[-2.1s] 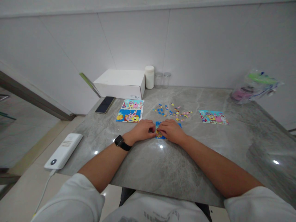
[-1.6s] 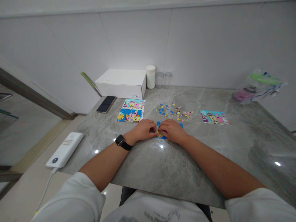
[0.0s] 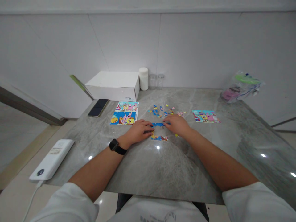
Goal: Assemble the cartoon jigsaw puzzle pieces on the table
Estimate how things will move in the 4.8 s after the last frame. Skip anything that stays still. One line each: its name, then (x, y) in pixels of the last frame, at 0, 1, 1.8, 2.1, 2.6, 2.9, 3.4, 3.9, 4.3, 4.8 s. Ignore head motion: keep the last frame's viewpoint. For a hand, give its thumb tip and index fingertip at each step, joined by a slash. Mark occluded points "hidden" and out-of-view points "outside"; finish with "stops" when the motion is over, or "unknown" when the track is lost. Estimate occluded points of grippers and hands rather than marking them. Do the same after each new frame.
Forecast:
left hand: (152, 133)/(155, 132) (153, 135)/(154, 128) (154, 137)/(154, 128) (150, 123)/(148, 127) (148, 124)/(150, 119) (150, 125)/(151, 120) (149, 123)/(151, 121) (147, 122)/(149, 120) stops
right hand: (164, 123)/(163, 122) (177, 134)/(174, 125) (176, 135)/(173, 126) (182, 124)/(176, 117) (188, 124)/(183, 122) (189, 125)/(183, 125) (191, 124)/(184, 126) (195, 111)/(191, 110) (173, 111)/(170, 110) (174, 113)/(168, 111)

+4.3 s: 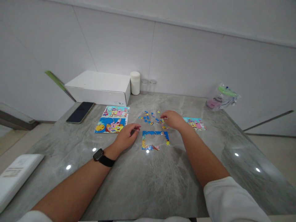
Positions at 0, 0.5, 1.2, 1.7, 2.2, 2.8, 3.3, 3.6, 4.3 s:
right hand: (165, 119)/(161, 118) (165, 120)/(159, 118) (163, 121)/(162, 119) (169, 117)/(167, 116) (169, 116)/(167, 115) (167, 118)/(162, 117) (168, 119)/(164, 118) (165, 123)/(162, 121) (166, 122)/(164, 121)

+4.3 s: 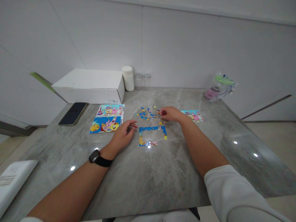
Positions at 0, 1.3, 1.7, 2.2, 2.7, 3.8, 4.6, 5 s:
yellow patterned jigsaw piece: (160, 113) (160, 138) (160, 138) (165, 139) (162, 144) stops
left hand: (134, 129)/(136, 123) (158, 141)/(157, 144) (158, 140)/(157, 144) (156, 140)/(158, 141) (152, 140)/(157, 135) (139, 132)/(140, 148) (133, 109)/(132, 124) (137, 115)/(139, 117)
right hand: (163, 117)/(161, 116) (161, 138)/(162, 135) (164, 142)/(162, 135) (168, 141)/(166, 140) (163, 145)/(162, 145) (168, 131)/(164, 132) (179, 110)/(176, 103) (169, 115)/(166, 112)

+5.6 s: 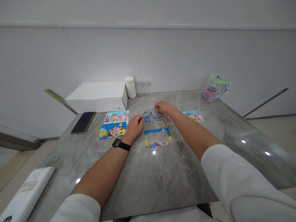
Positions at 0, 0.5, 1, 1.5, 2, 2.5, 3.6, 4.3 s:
yellow jigsaw piece: (156, 109) (154, 110) (165, 123) (168, 129) (168, 135) (168, 136) (171, 141) (170, 140)
left hand: (143, 119)/(144, 120) (143, 119)/(145, 119) (145, 122)/(147, 122) (165, 131)/(164, 130) (166, 137)/(165, 139) (166, 137)/(165, 141) (169, 147)/(166, 143) (168, 147)/(167, 143)
right hand: (158, 111)/(156, 109) (155, 113)/(155, 112) (164, 124)/(166, 122) (174, 132)/(174, 130) (168, 139)/(168, 134) (168, 141)/(169, 133) (173, 144)/(171, 145) (173, 143)/(172, 144)

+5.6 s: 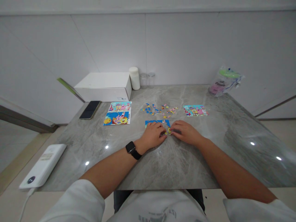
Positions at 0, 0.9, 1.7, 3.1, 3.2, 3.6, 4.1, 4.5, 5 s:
multicolored jigsaw piece: (148, 104) (148, 104) (147, 105) (167, 124) (165, 125) (162, 128) (162, 129) (162, 132) (166, 132)
left hand: (167, 136)/(166, 134) (141, 105)/(139, 114) (140, 105)/(139, 113) (159, 125)/(157, 127) (160, 128)/(159, 129) (160, 129)/(159, 133) (161, 129)/(159, 133) (161, 133)/(162, 133) (165, 142)/(169, 138)
right hand: (172, 132)/(169, 132) (174, 117)/(174, 119) (149, 107)/(147, 106) (166, 126)/(168, 123) (165, 128)/(166, 124) (165, 127)/(164, 124) (163, 133)/(162, 130) (172, 129)/(170, 128) (171, 135)/(169, 136)

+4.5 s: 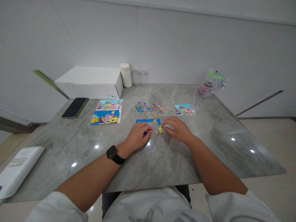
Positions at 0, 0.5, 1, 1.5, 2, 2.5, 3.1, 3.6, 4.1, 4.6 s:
left hand: (152, 132)/(153, 132) (155, 141)/(159, 137) (155, 142)/(159, 137) (155, 141)/(159, 135) (158, 143)/(161, 136) (158, 144)/(161, 135) (157, 143)/(160, 136) (155, 139)/(159, 130) (121, 108)/(123, 114) unknown
right hand: (163, 128)/(161, 127) (161, 134)/(159, 135) (160, 134)/(159, 135) (163, 133)/(161, 131) (163, 133)/(160, 133) (163, 133)/(160, 134) (163, 133)/(160, 133) (164, 130)/(161, 131) (166, 122)/(164, 122) (155, 111)/(153, 110)

